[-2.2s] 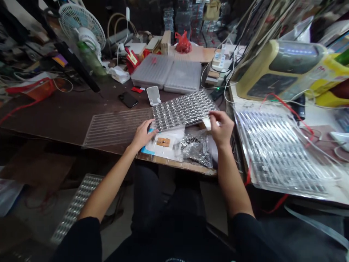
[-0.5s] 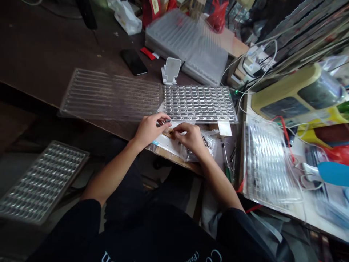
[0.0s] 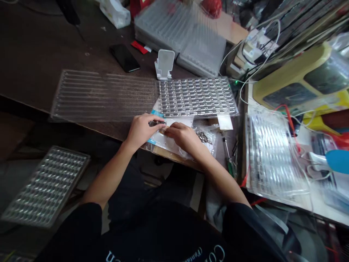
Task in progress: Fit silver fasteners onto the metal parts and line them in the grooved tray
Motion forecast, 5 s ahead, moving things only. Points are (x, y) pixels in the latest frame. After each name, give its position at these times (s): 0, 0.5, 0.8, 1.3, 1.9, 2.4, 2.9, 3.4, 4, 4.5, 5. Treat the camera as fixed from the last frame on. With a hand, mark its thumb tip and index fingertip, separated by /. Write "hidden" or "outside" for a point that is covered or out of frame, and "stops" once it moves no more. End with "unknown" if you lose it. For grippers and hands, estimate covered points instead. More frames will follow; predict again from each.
small oblong metal part: (158, 122) (163, 129) (163, 129) (164, 129) (159, 121) (159, 121) (168, 127) (169, 128) (148, 116) (143, 111) (120, 113)
left hand: (164, 124)/(164, 121) (167, 129)/(167, 128) (168, 129)/(167, 128) (168, 130)/(168, 129) (163, 121)/(162, 119) (164, 122)/(164, 120) (173, 128)/(172, 126) (173, 130)/(174, 129) (155, 116)/(153, 114) (152, 110)/(151, 110) (159, 114)/(160, 113)
right hand: (166, 133)/(162, 131) (195, 143)/(192, 140) (197, 141)/(194, 142) (188, 130)/(182, 132) (174, 126)/(170, 127) (168, 132)/(166, 132) (193, 123)/(186, 120) (199, 135)/(193, 135) (197, 139)/(193, 139) (197, 138)/(193, 139) (197, 136)/(191, 138)

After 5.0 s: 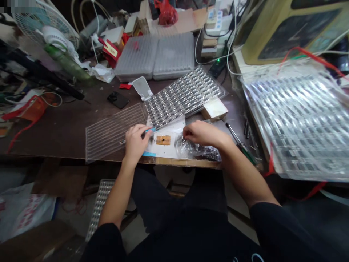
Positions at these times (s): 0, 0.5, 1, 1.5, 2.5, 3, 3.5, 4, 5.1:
small oblong metal part: hidden (147, 131) (149, 137) (157, 141) (148, 137) (159, 139) (162, 139) (162, 139) (136, 136)
left hand: (148, 131)/(150, 130) (148, 131)/(148, 130) (154, 136)/(154, 134) (160, 140)/(160, 139) (152, 136)/(154, 134) (163, 138)/(162, 136) (165, 138)/(165, 138) (165, 139)/(165, 138) (136, 134)/(137, 134)
right hand: (189, 136)/(185, 140) (167, 140)/(162, 142) (163, 143)/(162, 143) (192, 141)/(189, 139) (163, 141)/(161, 143) (175, 130)/(169, 131) (180, 127)/(176, 128) (179, 128)/(177, 129) (192, 138)/(188, 140)

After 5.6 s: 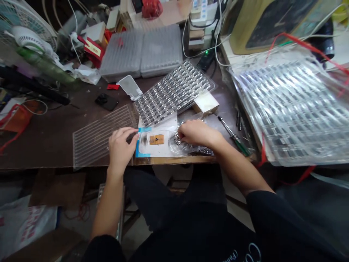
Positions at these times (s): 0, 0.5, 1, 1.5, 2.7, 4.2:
small oblong metal part: (134, 135) (132, 139) (125, 143) stops
small oblong metal part: hidden hidden hidden (146, 128) (153, 141) (146, 137)
left hand: (135, 135)/(136, 132) (139, 134)/(142, 130) (151, 126)/(153, 124) (147, 127)/(146, 128) (154, 141)/(154, 140) (148, 137)/(147, 136)
right hand: (186, 137)/(184, 139) (186, 137)/(184, 140) (180, 134)/(181, 135) (160, 135)/(157, 138) (184, 140)/(182, 138) (158, 143)/(155, 143)

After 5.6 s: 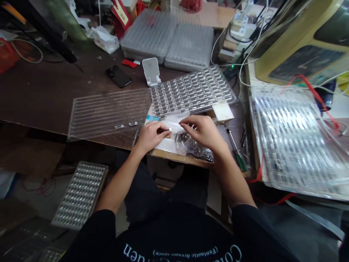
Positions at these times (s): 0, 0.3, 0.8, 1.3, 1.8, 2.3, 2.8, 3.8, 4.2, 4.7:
small oblong metal part: (165, 130) (144, 120) (135, 121) stops
small oblong metal part: hidden hidden hidden hidden (154, 121) (152, 124) (153, 124) (159, 131) (159, 132) (152, 123)
left hand: (169, 130)/(167, 130) (150, 118)/(148, 118) (138, 120)/(138, 120) (165, 115)/(164, 116) (157, 122)/(156, 120) (156, 122)/(157, 123) (157, 124)/(157, 121) (163, 131)/(162, 131) (162, 132)/(163, 132) (154, 123)/(157, 121)
right hand: (183, 124)/(178, 126) (192, 136)/(189, 137) (194, 139)/(190, 140) (186, 129)/(179, 132) (167, 132)/(163, 134) (166, 131)/(163, 133) (165, 133)/(160, 134) (186, 129)/(180, 131) (176, 130)/(170, 131) (166, 135)/(163, 135)

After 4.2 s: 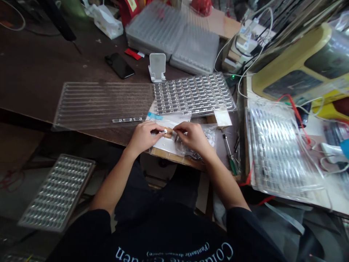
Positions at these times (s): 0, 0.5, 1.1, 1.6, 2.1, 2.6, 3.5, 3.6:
small oblong metal part: (160, 131) (155, 121) (167, 130) (165, 125) (143, 117) hidden hidden hidden
left hand: (164, 131)/(164, 131) (157, 121)/(160, 119) (170, 131)/(170, 130) (166, 124)/(167, 123) (147, 116)/(147, 116) (174, 115)/(177, 114) (161, 120)/(159, 118) (161, 123)/(158, 119)
right hand: (178, 131)/(172, 131) (166, 134)/(162, 134) (181, 129)/(175, 129) (183, 128)/(177, 128) (190, 128)/(184, 130) (193, 142)/(189, 143) (185, 132)/(179, 133) (182, 130)/(176, 130)

